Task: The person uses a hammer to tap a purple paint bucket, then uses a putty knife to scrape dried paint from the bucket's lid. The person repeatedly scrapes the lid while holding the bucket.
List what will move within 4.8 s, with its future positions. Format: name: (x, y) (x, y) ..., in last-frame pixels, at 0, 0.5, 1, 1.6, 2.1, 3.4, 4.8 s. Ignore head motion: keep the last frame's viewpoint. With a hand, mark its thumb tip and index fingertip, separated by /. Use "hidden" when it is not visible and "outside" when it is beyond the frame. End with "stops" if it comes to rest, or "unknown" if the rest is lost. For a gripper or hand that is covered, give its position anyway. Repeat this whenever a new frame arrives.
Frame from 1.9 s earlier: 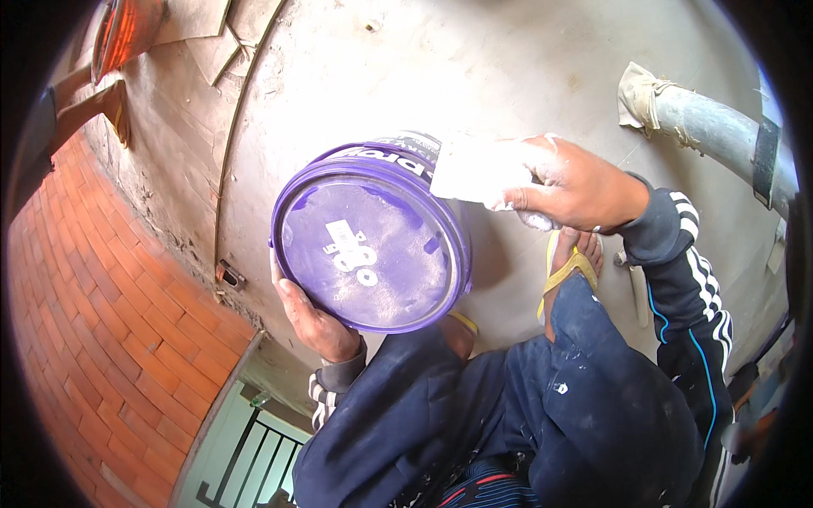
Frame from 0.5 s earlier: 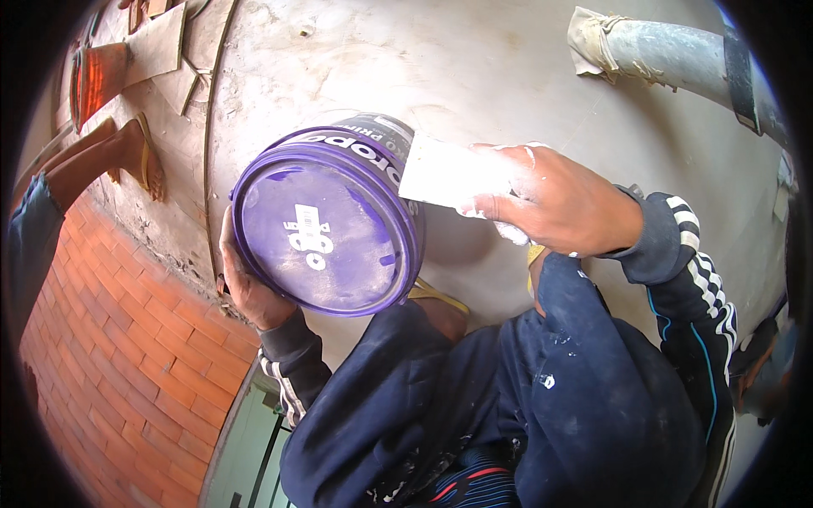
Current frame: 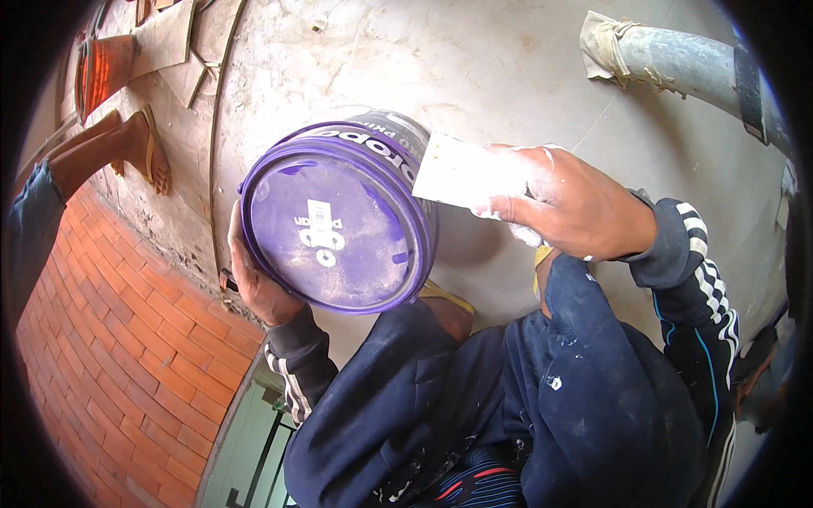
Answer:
putty knife with red handle: (480, 180) (478, 168) (475, 188) (466, 160) (465, 150) (461, 158) (428, 109)
right hand: (492, 209)/(481, 176) (487, 196)/(486, 188) (457, 197)/(466, 208) (479, 178)/(475, 167) (468, 178)/(459, 149) (447, 160)/(457, 178) (452, 133)/(445, 110)

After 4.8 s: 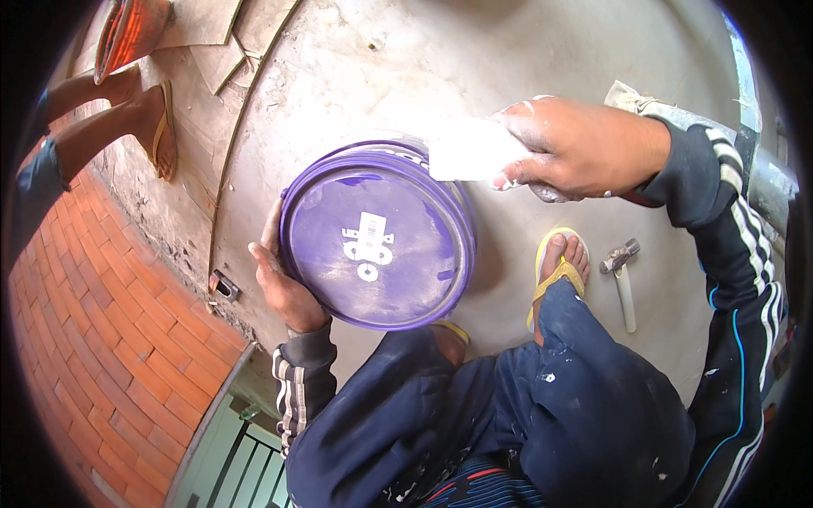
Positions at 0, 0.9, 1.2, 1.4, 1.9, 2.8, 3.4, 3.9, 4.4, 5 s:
putty knife with red handle: (493, 152) (509, 189) (533, 176) (545, 202) (523, 164) (511, 154) stops
left hand: (248, 246)/(282, 201) (259, 243)/(286, 199) (266, 239)/(295, 194) (271, 232)/(295, 193) (270, 234)/(290, 193) (283, 231)/(300, 197) stops
right hand: (512, 179)/(506, 156) (499, 197)/(490, 198) (527, 188)/(526, 170) (531, 202)/(527, 195) (506, 168)/(516, 182) (502, 170)/(494, 148) (505, 165)/(499, 153) (503, 167)/(495, 155) (506, 166)/(491, 153) (505, 166)/(488, 155)

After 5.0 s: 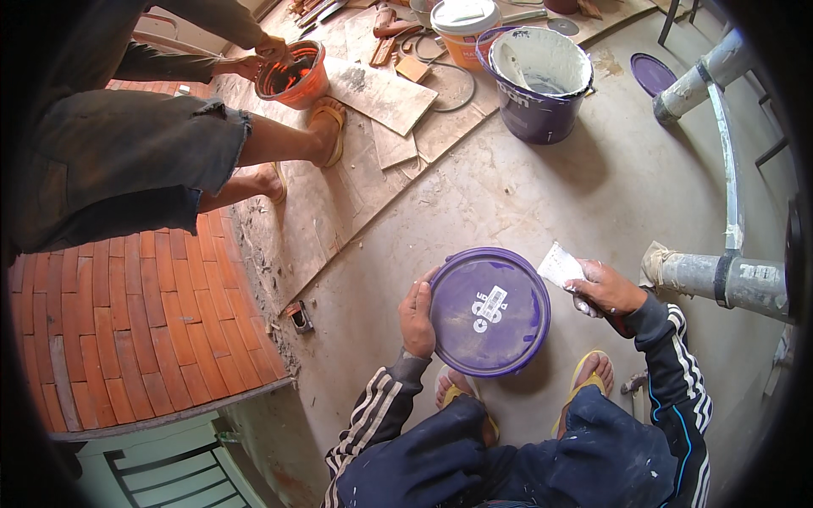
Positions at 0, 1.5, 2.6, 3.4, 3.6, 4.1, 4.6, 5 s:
purple paint bucket with closed lid: (489, 311) (483, 311) (482, 314) (514, 301) (526, 309) (493, 312) (493, 311) (504, 303)
putty knife with red handle: (574, 277) (570, 282) (568, 284) (613, 244) (617, 235) (587, 252) (576, 259) (582, 249)
left hand: (422, 284)/(437, 270) (415, 285)/(433, 272) (413, 287)/(432, 275) (464, 262)/(476, 248) (475, 262)/(491, 250) (435, 270)/(454, 253) (433, 273)/(447, 254) (435, 279)/(445, 261)
right hand: (569, 284)/(559, 278) (561, 287)/(553, 284) (561, 291)/(554, 289) (623, 258)/(615, 241) (631, 243)/(623, 237) (603, 274)/(599, 269) (567, 270)/(581, 272) (569, 256)/(588, 261)

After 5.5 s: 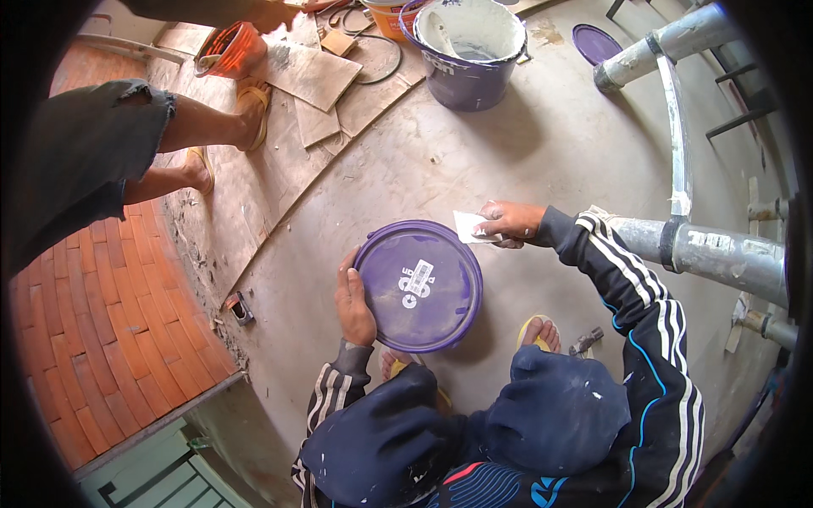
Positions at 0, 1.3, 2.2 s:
left hand: (350, 270)/(358, 250) (350, 277)/(358, 254) (343, 291)/(354, 267)
right hand: (472, 231)/(489, 238) (475, 244)/(471, 238) (472, 234)/(478, 212)

